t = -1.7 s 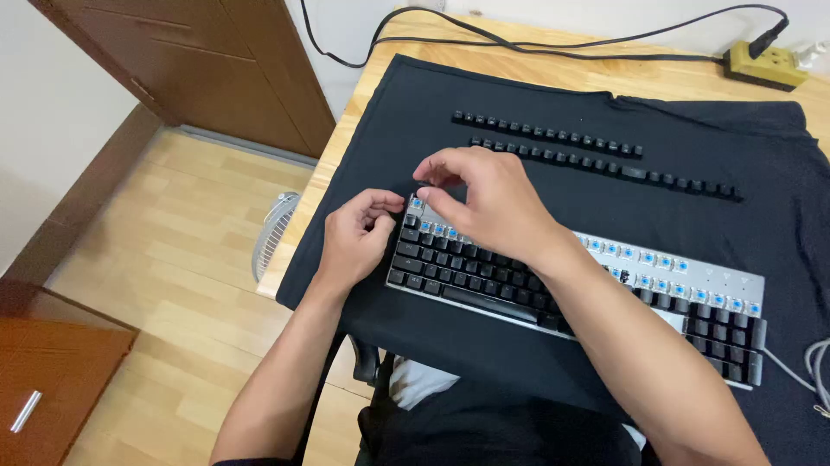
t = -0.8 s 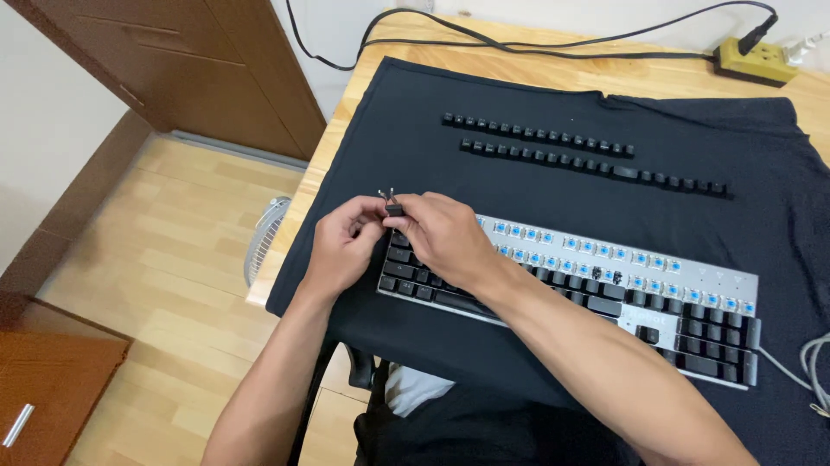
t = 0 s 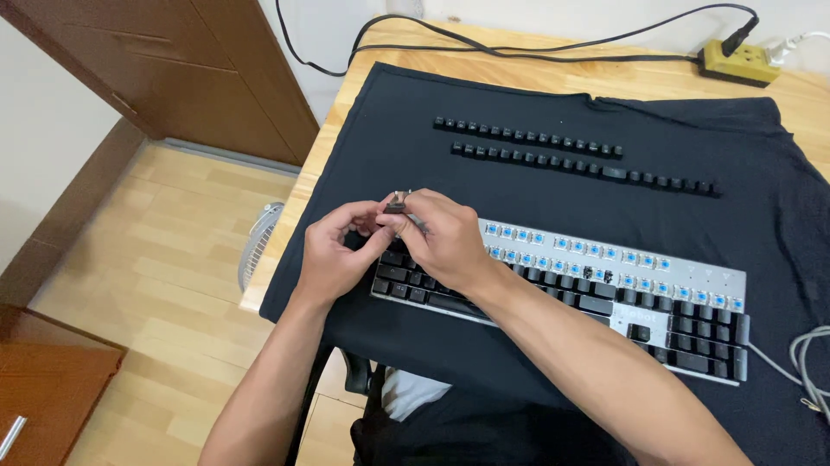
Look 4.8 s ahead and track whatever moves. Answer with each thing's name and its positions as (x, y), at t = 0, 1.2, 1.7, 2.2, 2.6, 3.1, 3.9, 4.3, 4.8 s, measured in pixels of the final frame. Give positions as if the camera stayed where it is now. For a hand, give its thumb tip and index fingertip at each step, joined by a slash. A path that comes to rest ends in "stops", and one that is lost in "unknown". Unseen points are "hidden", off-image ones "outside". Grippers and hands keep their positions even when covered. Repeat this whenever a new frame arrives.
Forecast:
black and metal keycap puller: (397, 205) (410, 202) (538, 234) (547, 233) (548, 239) (546, 241) (542, 237) (541, 243) (395, 240)
small black keycap: hidden (383, 218) (409, 158) (445, 143) stops
left hand: (393, 228)/(385, 207) (383, 224)/(386, 196) (409, 169)/(414, 149) (437, 148)/(442, 134) (442, 148)/(444, 136) (442, 149)/(446, 134) (394, 238)/(401, 223) (391, 245)/(394, 228) (388, 252)/(392, 228)
right hand: (380, 211)/(384, 209) (390, 202)/(388, 197) (508, 227)/(503, 225) (521, 221)/(518, 220) (521, 223)/(518, 223) (520, 227)/(517, 226) (513, 227)/(513, 221) (528, 230)/(520, 241) (398, 255)/(400, 231)

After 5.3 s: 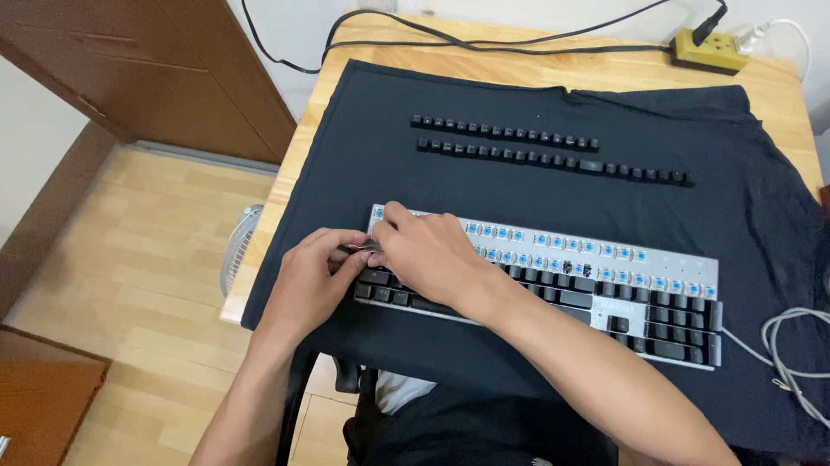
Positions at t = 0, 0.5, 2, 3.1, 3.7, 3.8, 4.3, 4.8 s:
black and metal keycap puller: (363, 246) (370, 237) (498, 207) (423, 196) (402, 213) (396, 221) (374, 235) (398, 224)
wide black keycap: (372, 245) (370, 244) (418, 151) stops
left hand: (362, 254)/(364, 234) (365, 254)/(364, 240) (406, 155)/(413, 139) (405, 290)/(397, 245) (381, 274)/(373, 242) (381, 276)/(373, 242) (403, 275)/(389, 240) (389, 254)/(382, 242)
right hand: (378, 255)/(390, 242) (378, 256)/(392, 237) (494, 224)/(492, 204) (411, 209)/(409, 202) (388, 227)/(395, 220) (385, 234)/(388, 226) (383, 245)/(376, 228) (385, 231)/(395, 235)

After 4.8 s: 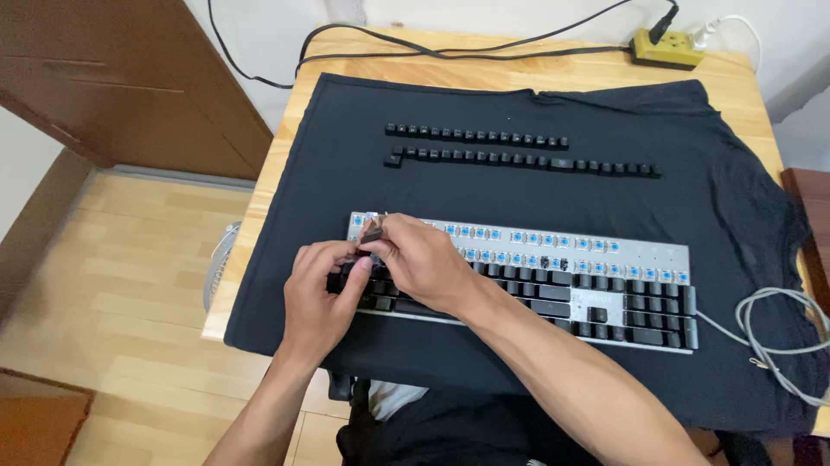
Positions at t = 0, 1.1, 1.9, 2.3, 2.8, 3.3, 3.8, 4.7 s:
black and metal keycap puller: (372, 230) (384, 262) (379, 251) (405, 161) (398, 159) (402, 151) (417, 206) (390, 237)
small black keycap: hidden (354, 249) (359, 252) hidden hidden hidden (405, 159) (405, 159)
left hand: (366, 261)/(359, 250) (352, 257)/(348, 237) (356, 265)/(351, 265) (387, 286)/(387, 253) (387, 282)/(387, 254) (388, 284)/(388, 259) (389, 281)/(383, 249) (379, 274)/(376, 245)
right hand: (360, 239)/(370, 242) (392, 239)/(366, 243) (367, 260)/(360, 245) (420, 167)/(417, 158) (413, 168)/(413, 155) (419, 177)/(421, 160) (411, 221)/(414, 214) (388, 245)/(384, 231)

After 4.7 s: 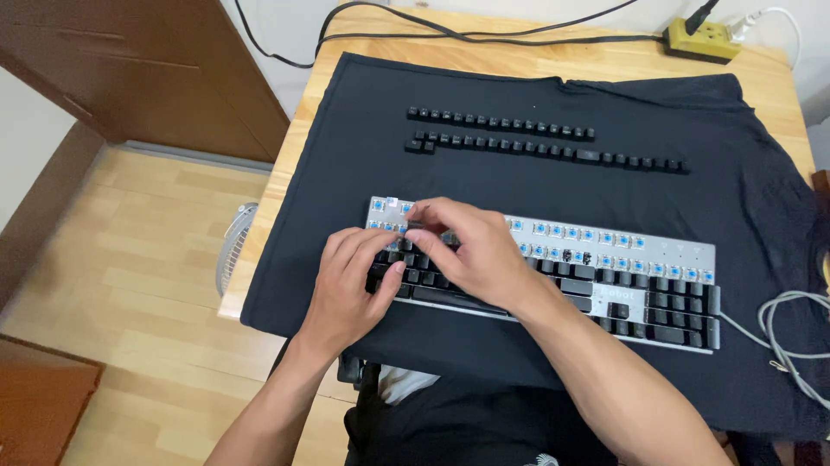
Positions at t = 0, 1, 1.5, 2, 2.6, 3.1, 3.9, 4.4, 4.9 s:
black and metal keycap puller: (415, 225) (403, 229) (408, 229) (404, 239) (413, 267) (397, 271) (432, 145) stops
left hand: (401, 262)/(398, 233) (398, 260)/(396, 233) (393, 261)/(387, 234) (393, 262)/(385, 249) (385, 257)/(382, 236) (378, 256)/(380, 235) (411, 277)/(417, 242) stops
right hand: (412, 233)/(409, 219) (401, 239)/(399, 226) (397, 240)/(406, 242) (396, 249)/(406, 247) (435, 252)/(422, 272) (408, 262)/(396, 242) (452, 153)/(447, 141) stops

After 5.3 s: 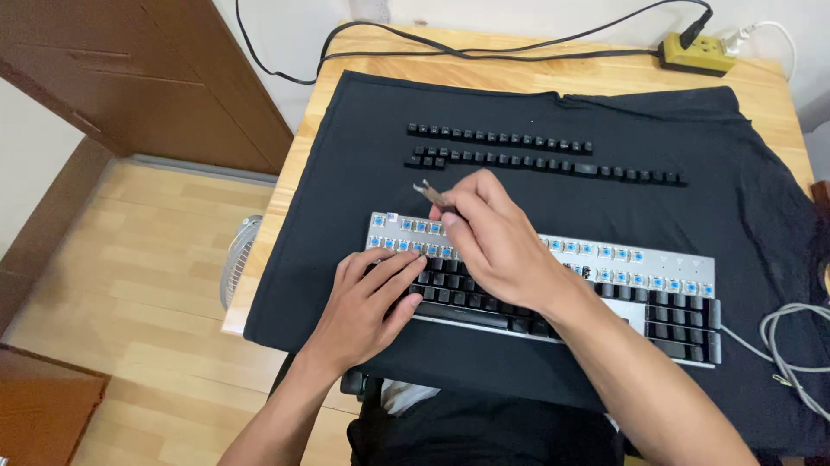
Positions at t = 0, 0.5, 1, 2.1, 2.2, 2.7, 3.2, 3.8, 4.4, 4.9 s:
black and metal keycap puller: (432, 194) (448, 227) (438, 238) (430, 248) (419, 261) (417, 263) (445, 272) (426, 300) (414, 292) (430, 275)
small black keycap: hidden (423, 264) hidden hidden hidden hidden hidden (400, 270) (402, 268) (417, 249)
left hand: (418, 296)/(427, 262) (413, 290)/(416, 256) (413, 288)/(416, 255) (411, 288)/(402, 250) (406, 285)/(400, 256) (403, 283)/(398, 258) (398, 282)/(398, 254) (395, 277)/(395, 256) (394, 279)/(395, 253) (405, 286)/(403, 249)
right hand: (451, 215)/(434, 214) (437, 238)/(436, 235) (429, 245)/(430, 242) (412, 258)/(417, 260) (400, 269)/(410, 275) (394, 270)/(410, 272) (418, 259)/(416, 262) (414, 275)/(409, 266) (409, 270)/(399, 258) (423, 253)/(419, 241)

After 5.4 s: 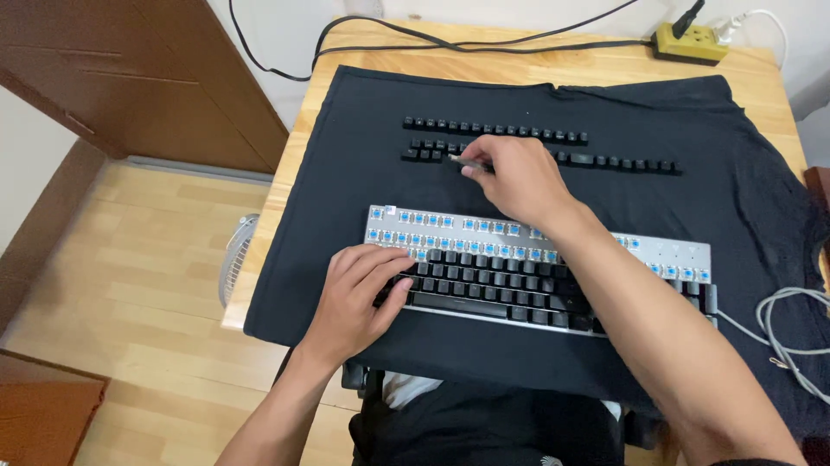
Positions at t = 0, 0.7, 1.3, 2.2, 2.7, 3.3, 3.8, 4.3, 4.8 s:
black and metal keycap puller: (466, 162) (444, 154) (441, 143) (459, 218) (411, 256) (432, 245) (435, 248) (444, 248) (438, 243)
left hand: (409, 280)/(414, 260) (408, 278)/(413, 256) (419, 288)/(423, 253) (428, 293)/(432, 254) (428, 288)/(420, 258) (423, 258)/(425, 243) (434, 268)/(426, 237) (432, 264)/(423, 241) (433, 267)/(416, 254)
right hand: (471, 171)/(468, 158) (455, 164)/(454, 149) (447, 169)/(447, 143) (442, 231)/(441, 224) (412, 258)/(399, 241) (436, 252)/(427, 240) (438, 250)/(427, 241) (434, 250)/(426, 252) (423, 247)/(434, 258)

